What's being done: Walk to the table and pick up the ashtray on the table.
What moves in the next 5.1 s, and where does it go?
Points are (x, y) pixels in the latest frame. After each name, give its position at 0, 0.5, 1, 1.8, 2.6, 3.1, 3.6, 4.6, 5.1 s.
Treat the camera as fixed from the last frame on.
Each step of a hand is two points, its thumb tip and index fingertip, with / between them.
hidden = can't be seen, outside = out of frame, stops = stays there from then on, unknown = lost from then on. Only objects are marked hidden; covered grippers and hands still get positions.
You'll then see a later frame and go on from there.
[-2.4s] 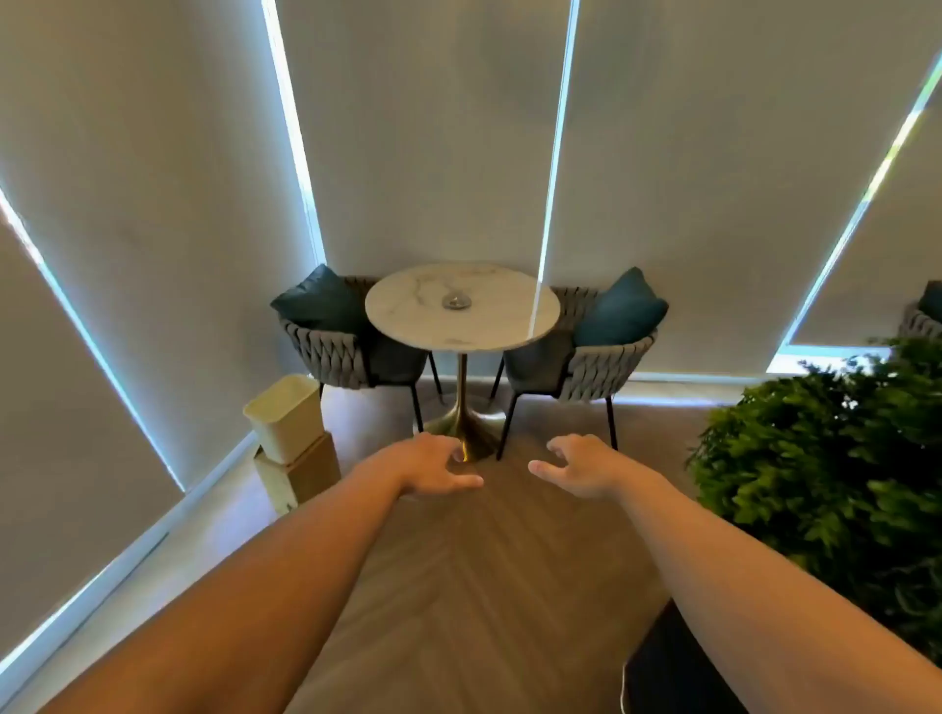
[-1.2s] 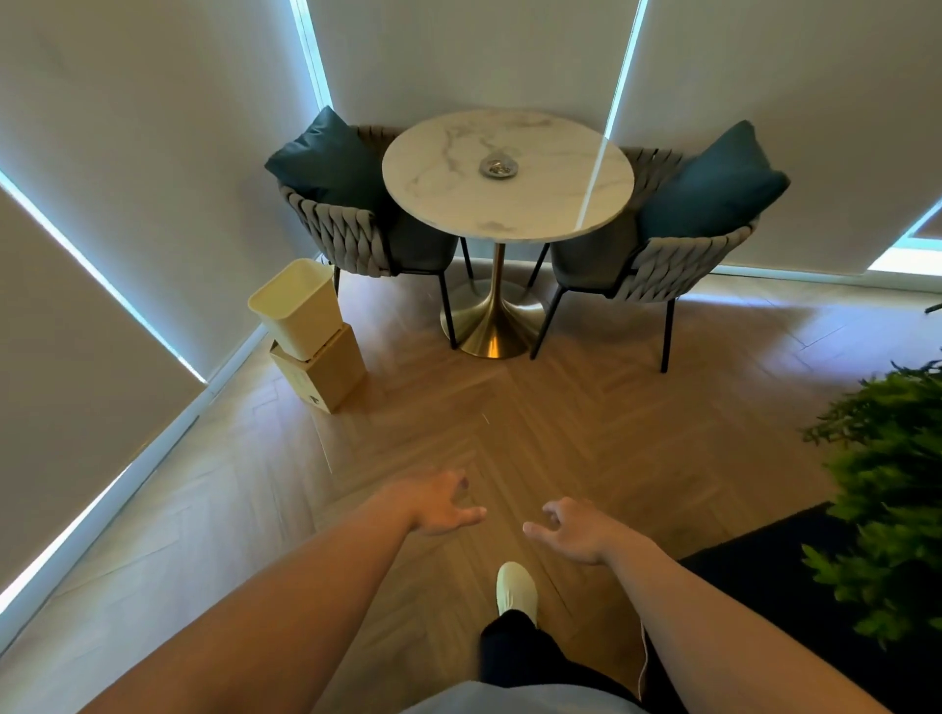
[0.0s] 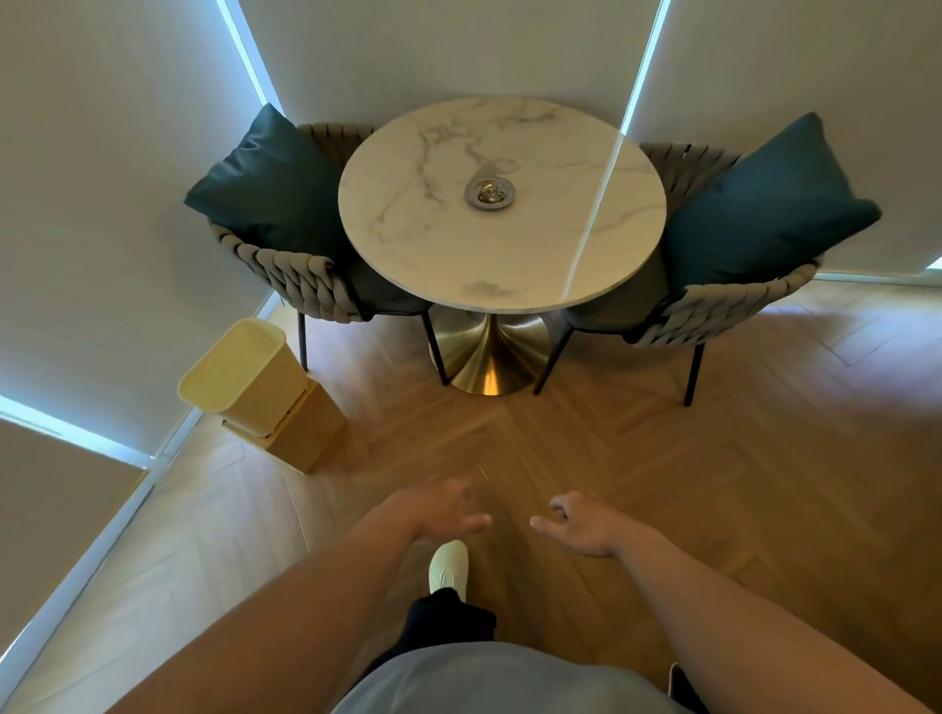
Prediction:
left hand: (491, 519)/(467, 493) (449, 420)/(438, 403) (462, 352)/(449, 348) (491, 263)/(477, 270) (466, 228)/(459, 235) (472, 195)/(463, 186) (478, 202)/(472, 175) stops
right hand: (529, 517)/(552, 498) (487, 418)/(510, 412) (490, 355)/(510, 355) (507, 268)/(522, 275) (496, 231)/(512, 240) (507, 191)/(520, 197) (498, 198)/(513, 184) (494, 210)/(506, 183) (496, 211)/(507, 177)

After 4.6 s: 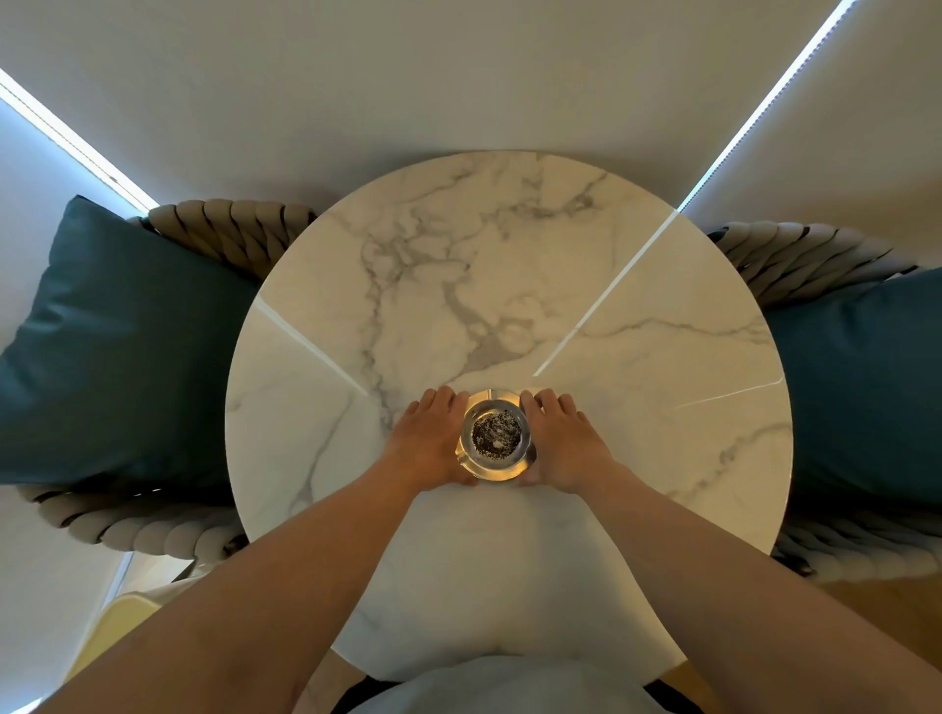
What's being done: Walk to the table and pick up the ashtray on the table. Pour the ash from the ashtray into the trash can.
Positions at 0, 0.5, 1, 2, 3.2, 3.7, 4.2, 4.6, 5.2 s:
round metal ashtray: (496, 434) (497, 472) (500, 524) (478, 606) outside outside outside outside outside
left hand: (479, 480)/(467, 400) (477, 537)/(469, 441) (482, 595)/(471, 490) (454, 692)/(454, 572) outside outside outside outside outside
right hand: (506, 486)/(523, 401) (514, 538)/(529, 426) (519, 597)/(529, 478) (490, 696)/(504, 585) outside outside outside outside outside

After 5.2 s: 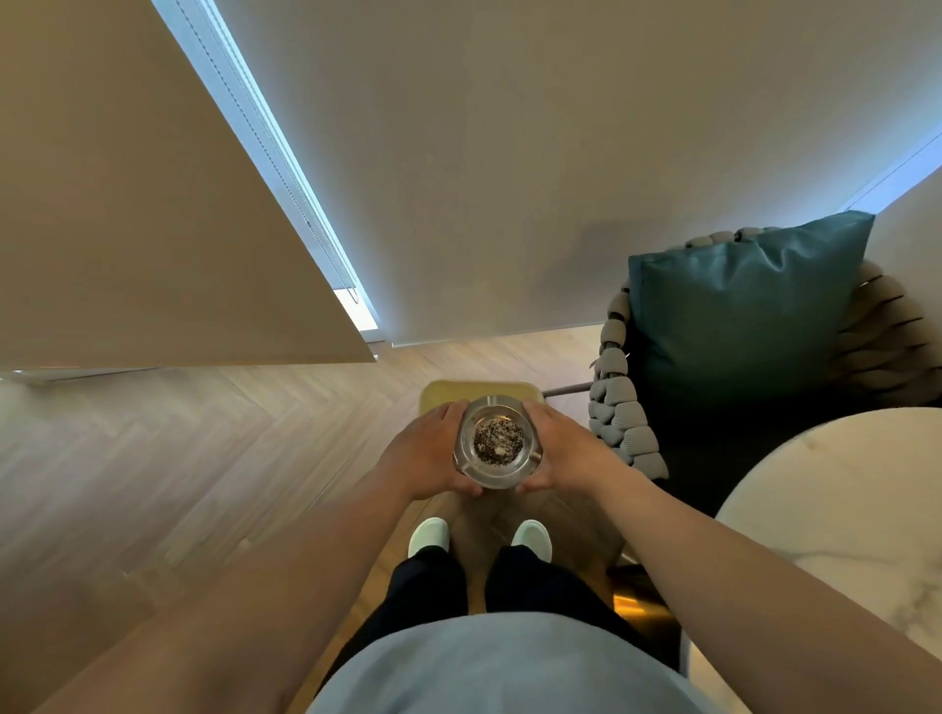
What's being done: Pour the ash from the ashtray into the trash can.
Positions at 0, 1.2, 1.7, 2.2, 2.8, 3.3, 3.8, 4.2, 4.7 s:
round metal ashtray: (497, 440) (476, 407) (484, 411) (491, 411) (494, 399) (483, 403) (484, 401) (495, 398) (499, 405)
left hand: (488, 494)/(474, 403) (469, 442)/(457, 386) (459, 443)/(451, 374) (437, 457)/(430, 373) (440, 454)/(432, 374) (440, 454)/(432, 373) (440, 456)/(432, 374) (441, 454)/(433, 375) (461, 438)/(455, 380)
right hand: (513, 493)/(513, 410) (497, 422)/(500, 419) (507, 424)/(509, 421) (513, 424)/(516, 420) (513, 410)/(512, 410) (506, 423)/(503, 418) (508, 422)/(504, 414) (514, 413)/(513, 408) (518, 422)/(522, 419)

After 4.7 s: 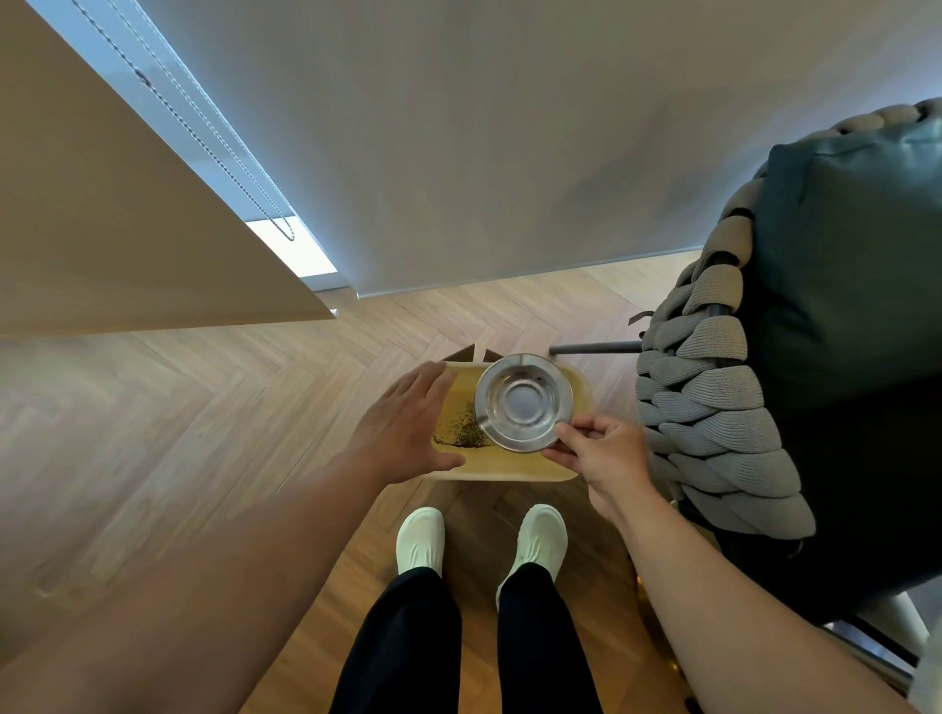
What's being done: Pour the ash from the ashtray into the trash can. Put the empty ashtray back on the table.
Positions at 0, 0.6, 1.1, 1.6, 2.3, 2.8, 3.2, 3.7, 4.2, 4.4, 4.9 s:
round metal ashtray: (524, 402) (504, 405) (500, 414) (493, 441) (477, 572) (493, 656) outside outside outside outside outside
left hand: (468, 461)/(454, 366) (487, 461)/(474, 366) (483, 477)/(470, 373) (477, 531)/(457, 392) (440, 703)/(414, 514) outside/(445, 590) outside outside outside outside outside
right hand: (555, 430)/(561, 424) (541, 427)/(544, 422) (518, 482)/(528, 390) (513, 519)/(534, 410) (501, 678)/(535, 535) outside/(550, 615) outside outside outside outside outside

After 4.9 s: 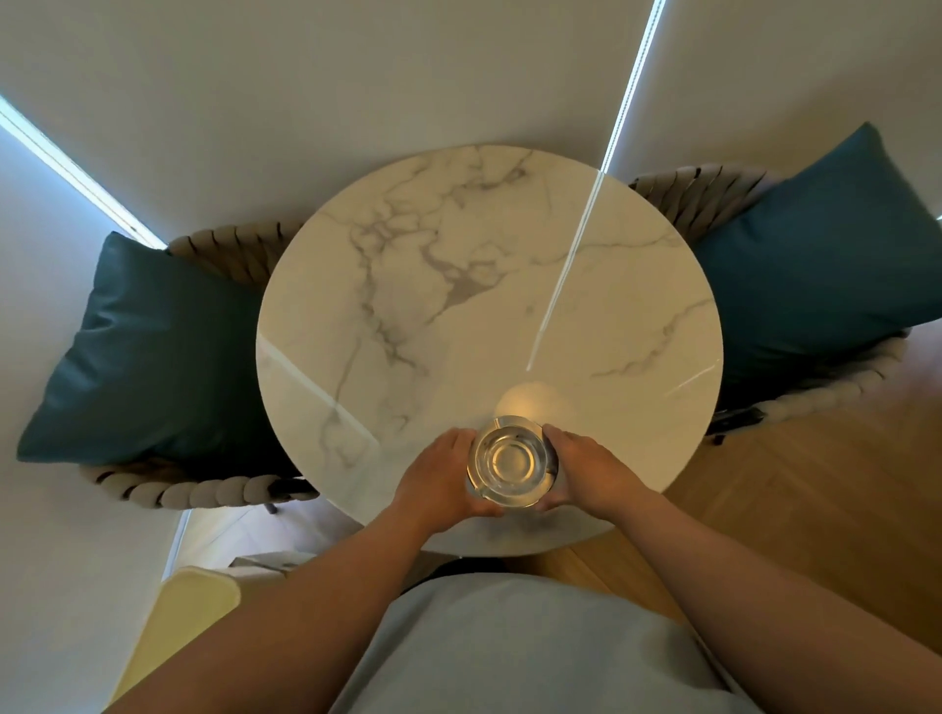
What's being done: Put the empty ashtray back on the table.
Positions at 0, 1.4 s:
round metal ashtray: (512, 462) (489, 323)
left hand: (508, 511)/(485, 440) (485, 356)/(465, 307)
right hand: (533, 513)/(540, 445) (504, 354)/(517, 293)

